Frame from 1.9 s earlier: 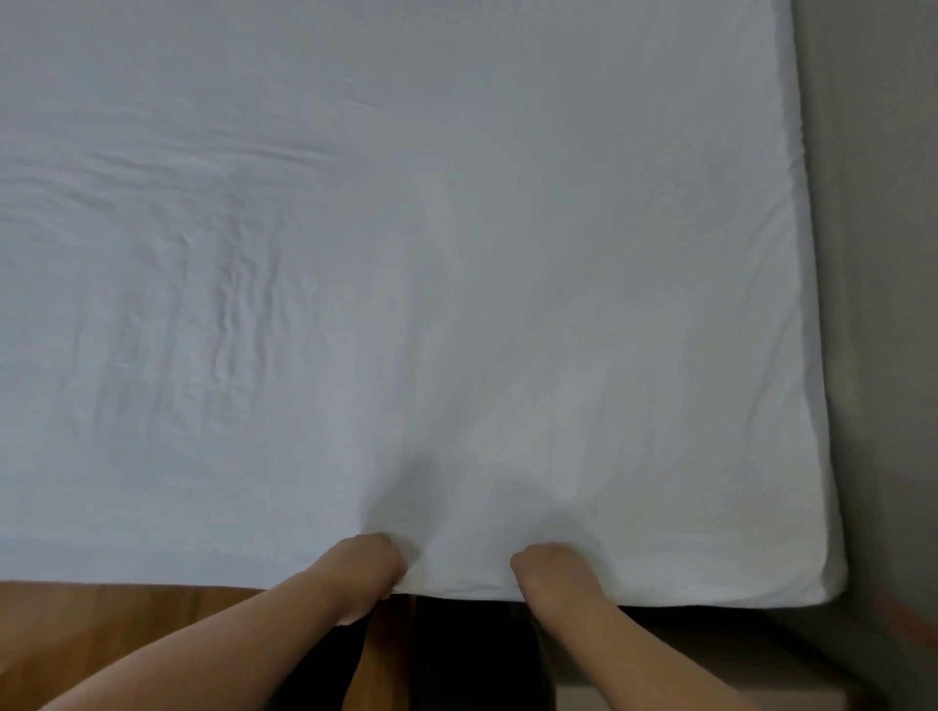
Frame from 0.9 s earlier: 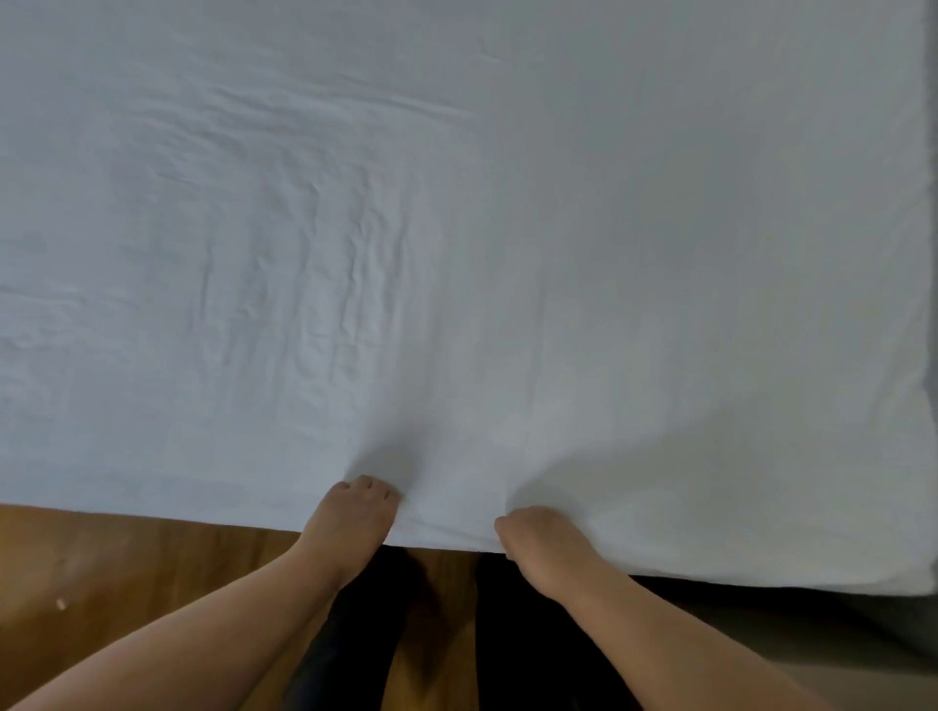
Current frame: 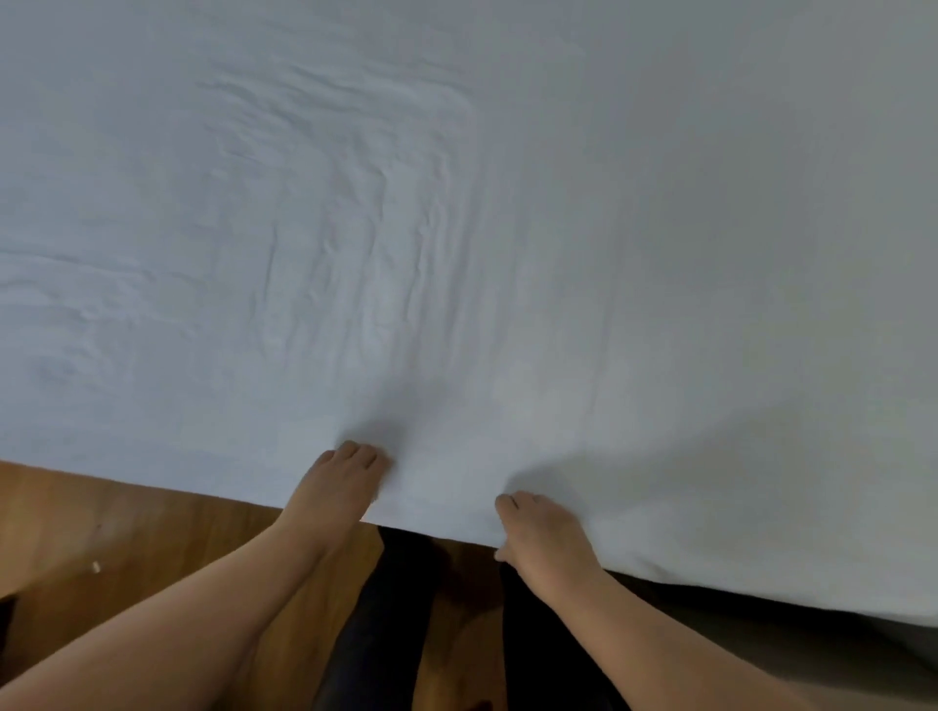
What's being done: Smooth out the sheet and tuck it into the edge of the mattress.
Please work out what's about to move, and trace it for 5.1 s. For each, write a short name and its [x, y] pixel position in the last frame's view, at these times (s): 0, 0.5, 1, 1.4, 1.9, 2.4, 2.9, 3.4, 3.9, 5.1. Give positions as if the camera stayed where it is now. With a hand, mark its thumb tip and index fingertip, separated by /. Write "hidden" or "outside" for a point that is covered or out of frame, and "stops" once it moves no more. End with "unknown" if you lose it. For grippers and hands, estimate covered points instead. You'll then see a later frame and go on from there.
white bed sheet: [476, 264] [447, 265] [422, 263] [439, 255] [377, 227] [351, 248] [348, 233] [299, 210] [251, 192] [157, 200]
left hand: [375, 481]/[389, 456] [336, 499]/[361, 490] [313, 469]/[345, 458] [314, 496]/[327, 500] [123, 485]/[167, 458] [153, 472]/[171, 466] [178, 460]/[208, 443] [41, 481]/[90, 451] [93, 447]/[130, 439] outside
right hand: [503, 552]/[508, 527] [512, 523]/[497, 529] [453, 516]/[452, 505] [452, 540]/[449, 535] [376, 495]/[371, 479] [376, 490]/[367, 485] [350, 549]/[344, 515] [275, 556]/[265, 526] [268, 478]/[270, 481] [100, 456]/[105, 440]

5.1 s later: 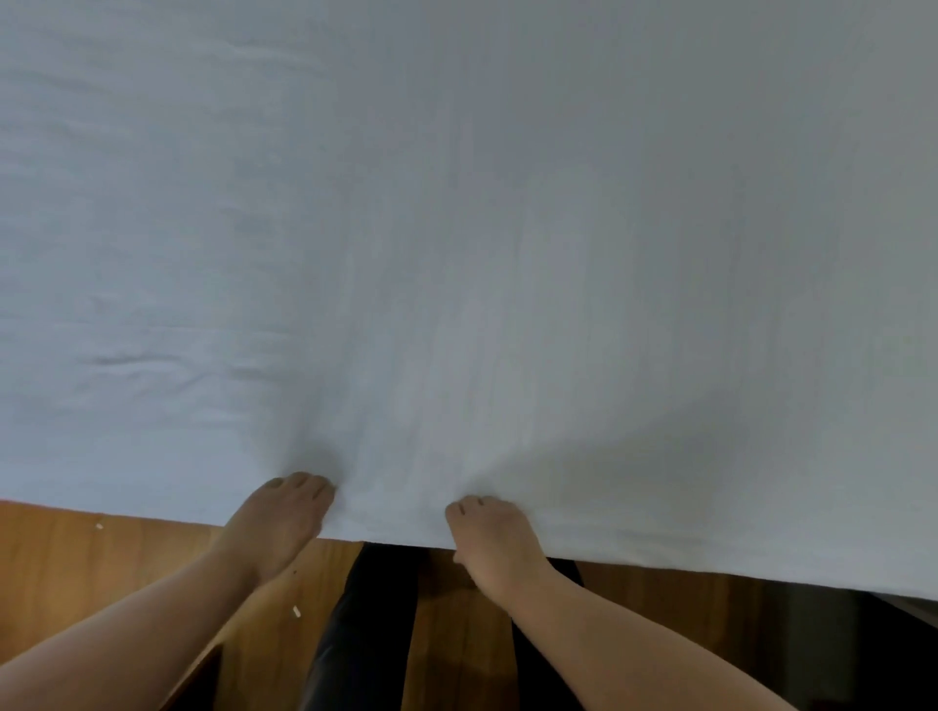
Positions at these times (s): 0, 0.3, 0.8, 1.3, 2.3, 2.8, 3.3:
white bed sheet: [476, 271] [429, 268] [406, 238] [398, 233] [346, 196] [323, 243] [313, 249]
left hand: [299, 549]/[318, 514] [295, 522]/[312, 516] [291, 508]/[316, 495] [222, 524]/[231, 507] [120, 427]/[148, 400] [94, 454]/[114, 459] [103, 465]/[113, 467]
right hand: [471, 531]/[461, 512] [473, 524]/[457, 526] [452, 521]/[441, 517] [385, 512]/[383, 501] [285, 455]/[297, 439] [292, 513]/[296, 496] [306, 509]/[295, 520]

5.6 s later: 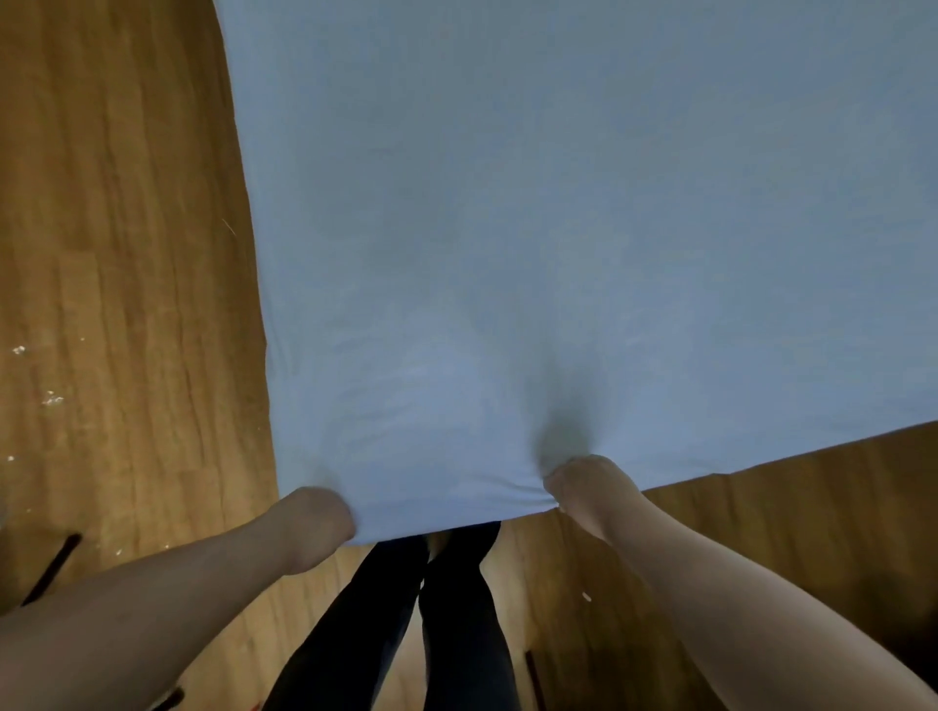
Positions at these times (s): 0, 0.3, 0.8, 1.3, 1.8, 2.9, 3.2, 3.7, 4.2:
white bed sheet: [579, 242] [589, 239] [595, 238] [585, 253] [596, 242] [605, 209] [570, 197] [530, 181] [501, 192]
left hand: [330, 522]/[334, 526] [325, 524]/[327, 527] [304, 616]/[307, 614] [375, 514]/[384, 506] [380, 524]/[378, 537] [349, 516]/[367, 486] [273, 508]/[328, 464] [270, 414]/[289, 418] [288, 412]/[279, 412]
right hand: [587, 487]/[574, 497] [585, 483]/[572, 497] [582, 493]/[570, 503] [585, 492]/[567, 498] [590, 493]/[577, 508] [520, 491]/[533, 478] [454, 498]/[474, 484] [299, 507]/[346, 489] [315, 527]/[316, 522]

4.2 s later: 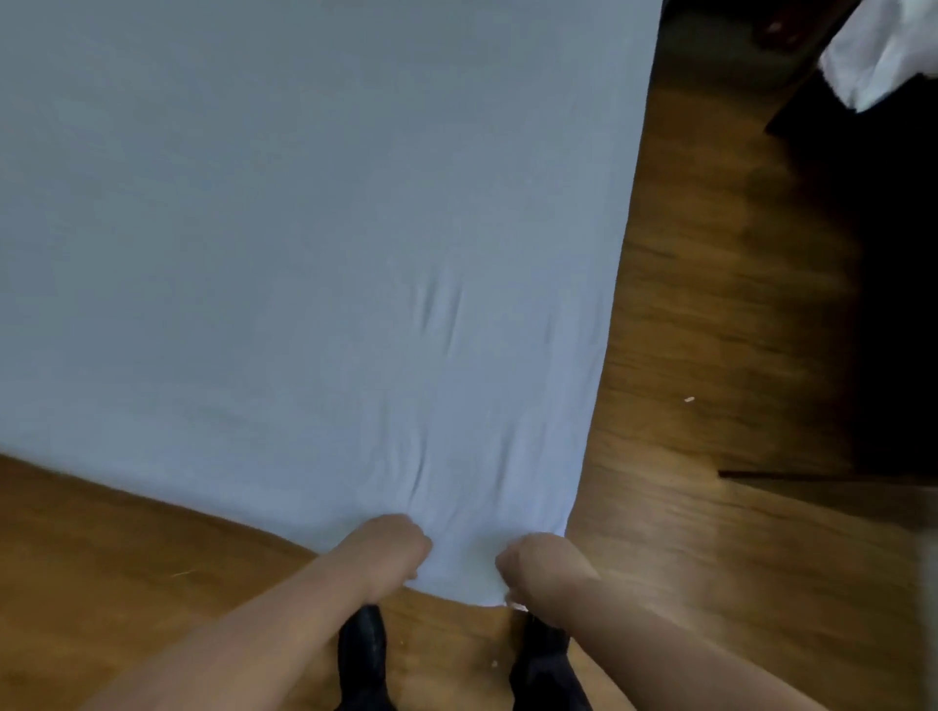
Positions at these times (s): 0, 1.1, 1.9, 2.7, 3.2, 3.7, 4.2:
white bed sheet: [322, 257] [243, 281] [176, 287] [114, 297] [86, 288] [34, 293] outside
left hand: [405, 553]/[400, 563] [298, 528]/[307, 536] [186, 489]/[217, 488] [134, 479]/[137, 467] [117, 474]/[99, 484] [65, 509]/[59, 472] [63, 467]/[67, 471]
right hand: [525, 575]/[521, 575] [434, 576]/[427, 590] [359, 550]/[341, 557] [274, 524]/[263, 528] [265, 536]/[246, 531] [144, 515]/[149, 492] [153, 489]/[153, 484]

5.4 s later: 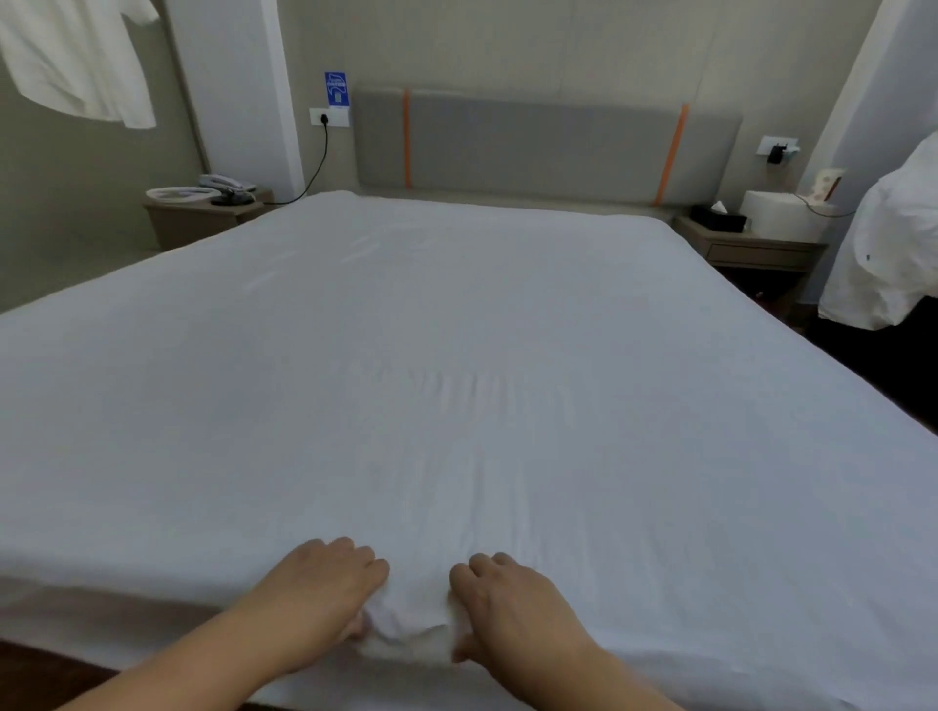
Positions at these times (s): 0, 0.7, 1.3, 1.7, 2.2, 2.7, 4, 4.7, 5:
white bed sheet: [462, 367] [435, 337] [394, 337] [387, 336] [347, 342] [319, 336] [312, 333] [304, 321] [243, 342]
left hand: [330, 693]/[345, 630] [331, 596]/[325, 608] [207, 553]/[246, 551] [233, 570]/[238, 557] [191, 571]/[198, 539] [127, 544]/[127, 547] [95, 552]/[64, 568] [47, 552]/[50, 543] outside
right hand: [458, 629]/[467, 588] [464, 614]/[467, 621] [349, 591]/[356, 558] [382, 580]/[371, 590] [318, 592]/[326, 573] [284, 569]/[282, 566] [281, 573]/[259, 586] [182, 577]/[208, 573] [24, 570]/[69, 546]

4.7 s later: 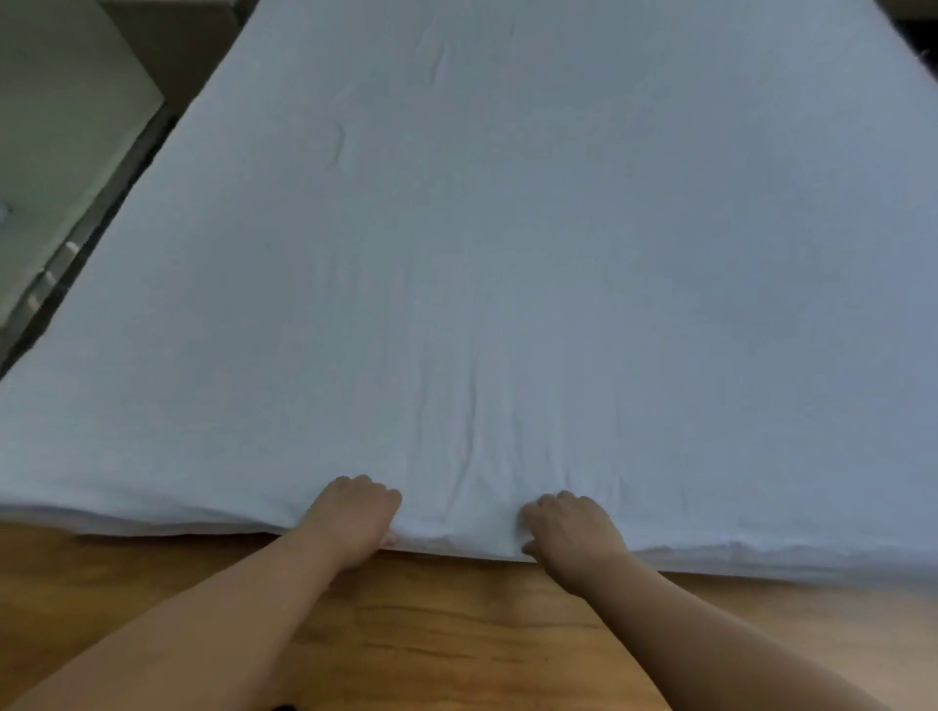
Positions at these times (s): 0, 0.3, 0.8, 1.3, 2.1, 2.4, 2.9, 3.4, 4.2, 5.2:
white bed sheet: [520, 264] [456, 294] [425, 290] [423, 291] [332, 289] [331, 285] [339, 277] [266, 287] [234, 267] [182, 266]
left hand: [394, 519]/[385, 508] [286, 515]/[284, 503] [240, 503]/[247, 516] [259, 521]/[248, 532] [120, 485]/[138, 486] [105, 493]/[127, 503] [95, 495]/[113, 486] [37, 489]/[54, 479] outside/[18, 483] outside
right hand: [520, 534]/[531, 525] [395, 539]/[409, 514] [402, 510]/[405, 522] [417, 520]/[410, 532] [252, 502]/[259, 501] [258, 500]/[257, 510] [259, 498]/[254, 508] [142, 511]/[162, 492] [140, 504]/[156, 508] [30, 506]/[62, 495]

